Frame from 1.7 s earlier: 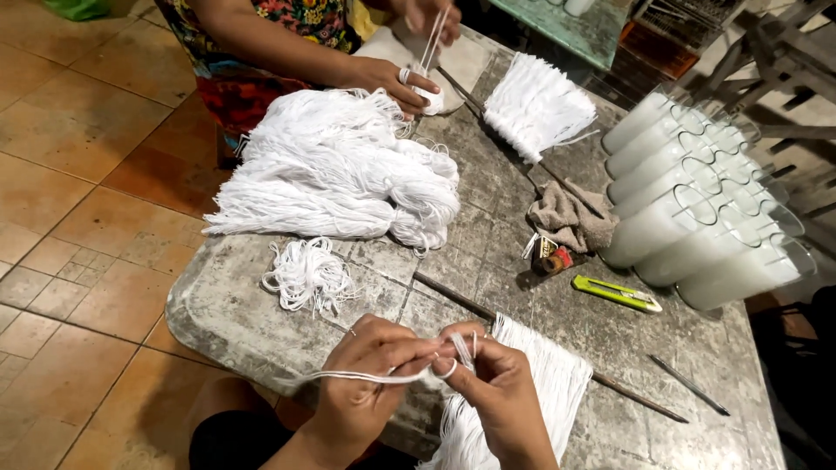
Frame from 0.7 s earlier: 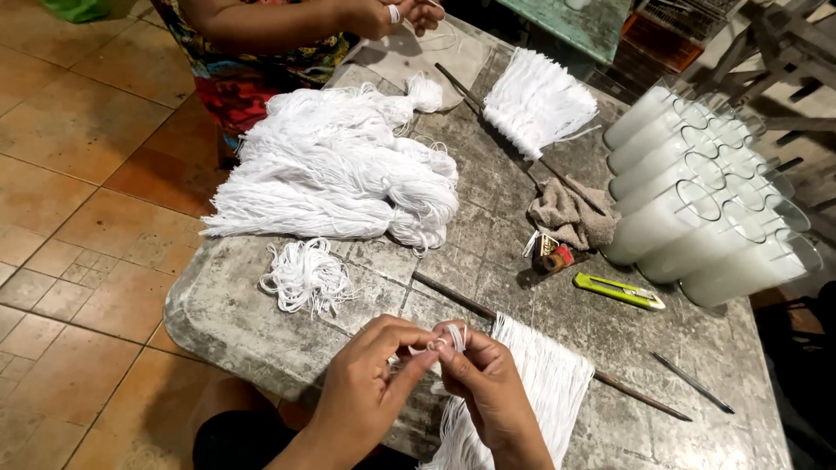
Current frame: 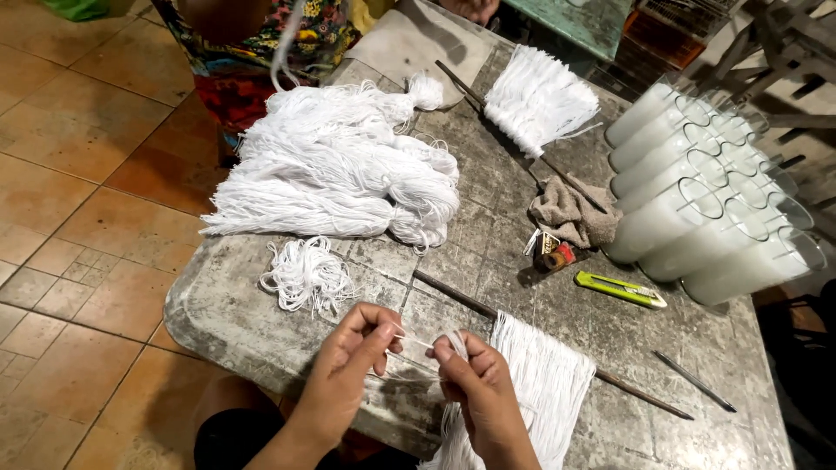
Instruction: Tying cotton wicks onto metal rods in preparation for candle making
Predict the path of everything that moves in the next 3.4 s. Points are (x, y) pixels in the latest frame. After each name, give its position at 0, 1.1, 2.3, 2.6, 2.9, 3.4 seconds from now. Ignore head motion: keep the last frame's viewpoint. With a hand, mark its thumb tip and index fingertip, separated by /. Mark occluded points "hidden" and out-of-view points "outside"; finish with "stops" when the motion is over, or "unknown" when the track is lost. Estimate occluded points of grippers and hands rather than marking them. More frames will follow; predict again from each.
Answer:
bunch of looped white wicks: (457, 345) (436, 346) (457, 329) (481, 337) (482, 349) (387, 292)
white cotton wick strand: (413, 350) (420, 366) (417, 367) (428, 349) hidden hidden
left hand: (392, 330)/(398, 341) (412, 341)/(416, 330) (392, 395)/(386, 389) (358, 401)/(371, 410) (298, 345)/(316, 335) (312, 292)/(321, 284)
right hand: (436, 351)/(437, 356) (442, 360)/(421, 348) (471, 324)/(459, 326) (541, 301)/(532, 300) (545, 290)/(549, 290) (350, 305)/(355, 290)

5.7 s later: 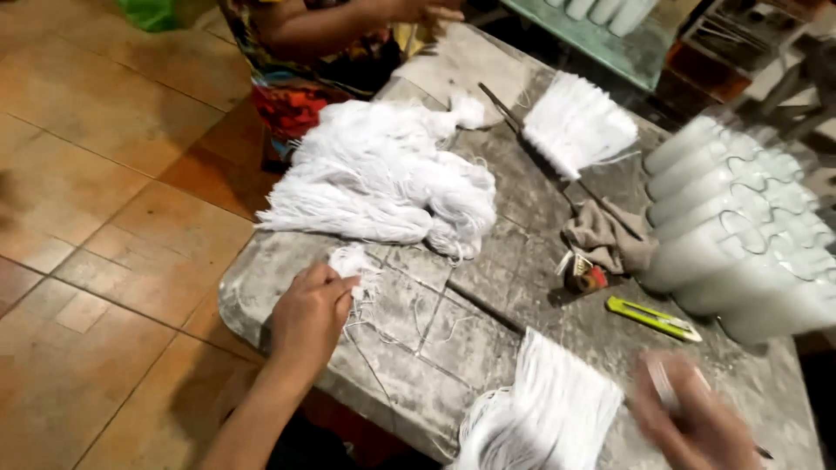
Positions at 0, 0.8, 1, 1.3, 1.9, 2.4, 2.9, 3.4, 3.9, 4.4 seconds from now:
small tangled pile of white wicks: (353, 268) (344, 287) (344, 287) (348, 309) (350, 316) (321, 284) stops
bunch of looped white wicks: (661, 384) (678, 397) (612, 379) (531, 356) (580, 373) (566, 324) (610, 355) (427, 339) (411, 337) (411, 339)
white cotton wick strand: hidden (474, 358) hidden hidden hidden (492, 357) (479, 342) (396, 343) (390, 341) (379, 338)
left hand: (346, 297)/(357, 285) (415, 360)/(423, 369) (444, 392)/(441, 405) (426, 347)/(421, 379) (442, 334)/(447, 335) (499, 383)/(518, 400) (399, 328)/(397, 348) (367, 342)/(371, 340) (382, 353)/(379, 346) (362, 337)/(360, 338)
right hand: (625, 375)/(635, 381) (734, 350)/(750, 337) (480, 381)/(482, 353) (526, 368)/(524, 373) (565, 384)/(545, 381) (533, 331)/(532, 329) (588, 353)/(587, 350) (413, 353)/(417, 334) (398, 350)/(407, 346) (395, 349)/(406, 346)

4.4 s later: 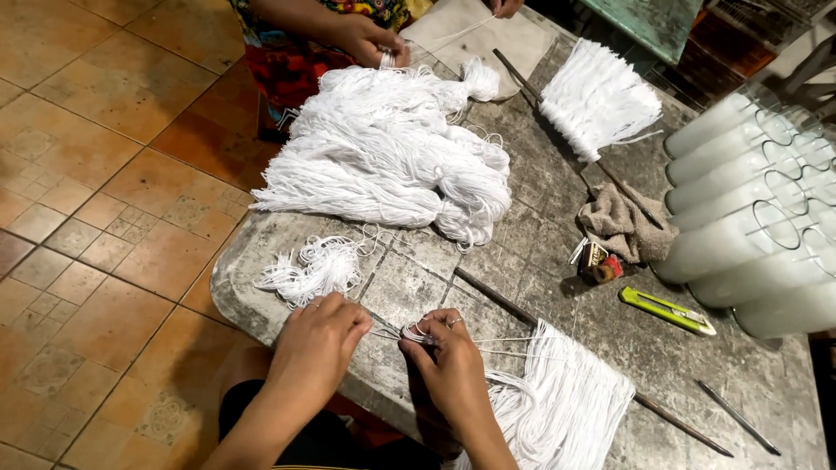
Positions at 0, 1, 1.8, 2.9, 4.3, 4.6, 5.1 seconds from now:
bunch of looped white wicks: (418, 332) (500, 350) (599, 316) (512, 360) (492, 349) (500, 359) (491, 348)
white cotton wick strand: (384, 330) (457, 336) (463, 312) (387, 397) (458, 411) (462, 369) (465, 400)
left hand: (366, 329)/(364, 331) (433, 335)/(450, 298) (352, 325)/(356, 313) (475, 392)/(487, 374) (470, 363)/(470, 365) (443, 338)/(452, 352) (471, 356)/(463, 368)
right hand: (401, 342)/(413, 339) (455, 363)/(457, 363) (583, 305)/(576, 313) (483, 387)/(490, 381) (484, 355)/(493, 367) (486, 359)/(499, 370) (463, 363)/(464, 360)

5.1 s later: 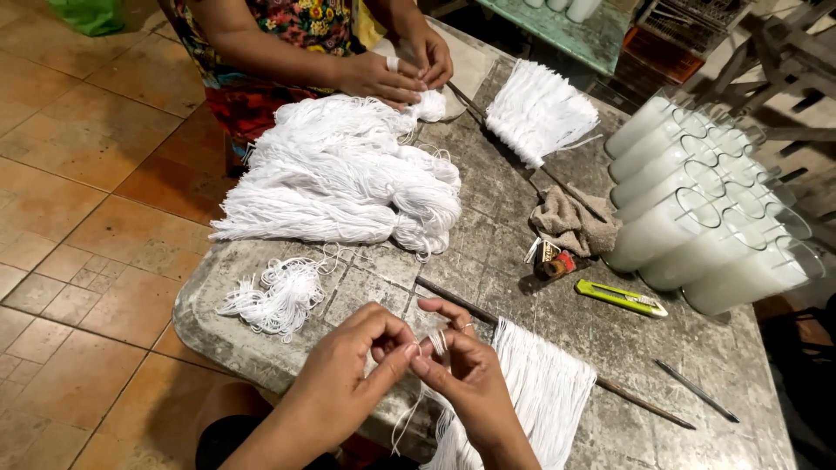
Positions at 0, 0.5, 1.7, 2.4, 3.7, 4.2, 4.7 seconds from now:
small tangled pile of white wicks: (277, 295) (277, 295) (277, 295) (277, 295) (277, 295) (276, 296) (258, 269)
bunch of looped white wicks: (438, 342) (455, 334) (438, 344) (453, 331) (438, 307) (587, 370) (560, 349)
white cotton wick strand: (415, 392) (420, 366) (410, 365) (436, 337) hidden hidden hidden
white cotton wick strand: hidden hidden hidden hidden (369, 273) (523, 337) hidden
left hand: (416, 349)/(411, 362) (415, 353)/(419, 350) (400, 372)/(396, 375) (431, 372)/(432, 371) (396, 316)/(392, 317) (357, 330)/(374, 329) (325, 285)/(334, 277)
right hand: (412, 359)/(414, 356) (446, 352)/(438, 355) (422, 360)/(418, 358) (504, 320)/(438, 288) (403, 336)/(411, 293) (705, 350)/(714, 359) unknown

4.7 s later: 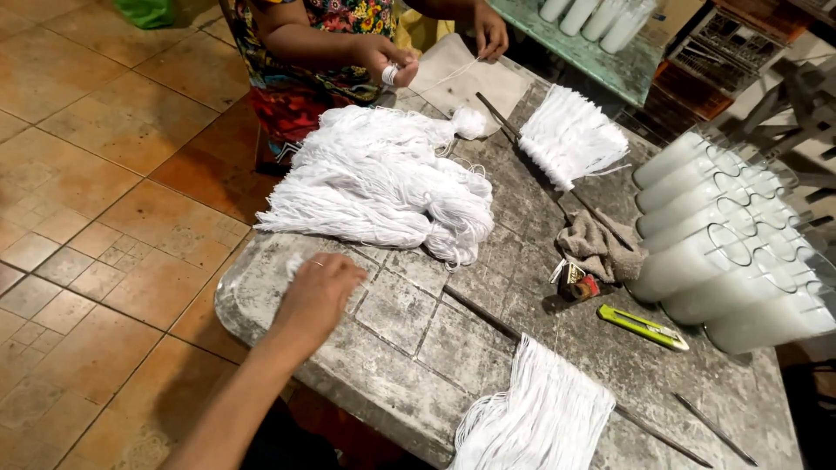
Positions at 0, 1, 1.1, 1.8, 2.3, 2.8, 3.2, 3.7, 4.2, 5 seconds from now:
small tangled pile of white wicks: (298, 266) (318, 272) stops
bunch of looped white wicks: (587, 373) (539, 331) (538, 332) (500, 341) (502, 338) (485, 361) (484, 363) (483, 366) (482, 368) (477, 374)
white cotton wick strand: hidden hidden hidden (361, 319) (375, 328) (373, 328) (368, 325) (355, 359) stops
left hand: (359, 288)/(367, 281) (468, 310)/(487, 309) (461, 299)/(477, 305) (419, 401)/(427, 387) (463, 354)/(459, 358) (443, 348)/(444, 347) (437, 335)/(438, 335) (448, 361)/(450, 360) (442, 366)/(443, 370) (452, 363)/(447, 351)

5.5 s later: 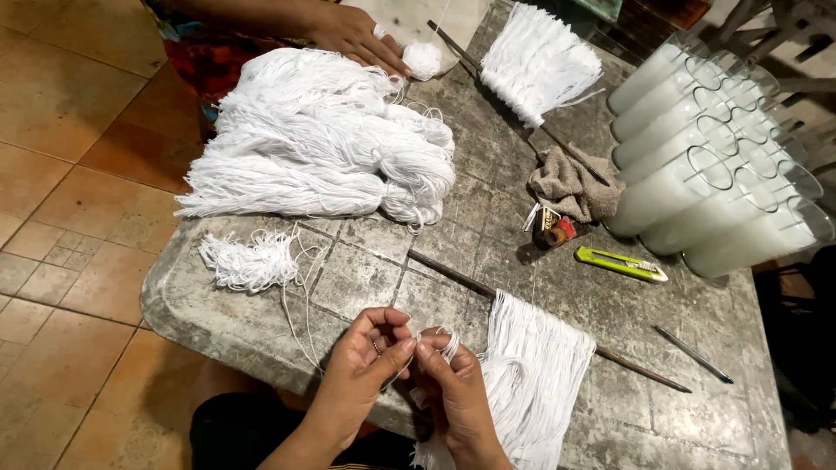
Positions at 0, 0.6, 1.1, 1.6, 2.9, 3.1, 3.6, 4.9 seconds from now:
bunch of looped white wicks: (451, 346) (459, 334) (452, 336) (451, 336) (512, 349) (513, 350) (418, 322) (497, 315)
white cotton wick strand: (308, 350) (326, 337) (328, 338) (332, 335) (431, 338) (433, 339) (383, 337) (407, 358)
left hand: (414, 346)/(406, 322) (416, 346)/(417, 353) (418, 345)/(418, 351) (419, 346)/(417, 351) (407, 346)/(408, 330) (393, 334)/(397, 337) (379, 338)/(387, 332) (464, 396)/(463, 396)
right hand: (419, 346)/(421, 351) (433, 332)/(436, 330) (426, 334)/(429, 333) (425, 336)/(427, 334) (562, 305)/(562, 307) (556, 314)/(557, 314) (388, 336)/(414, 355) (465, 317)/(474, 314)

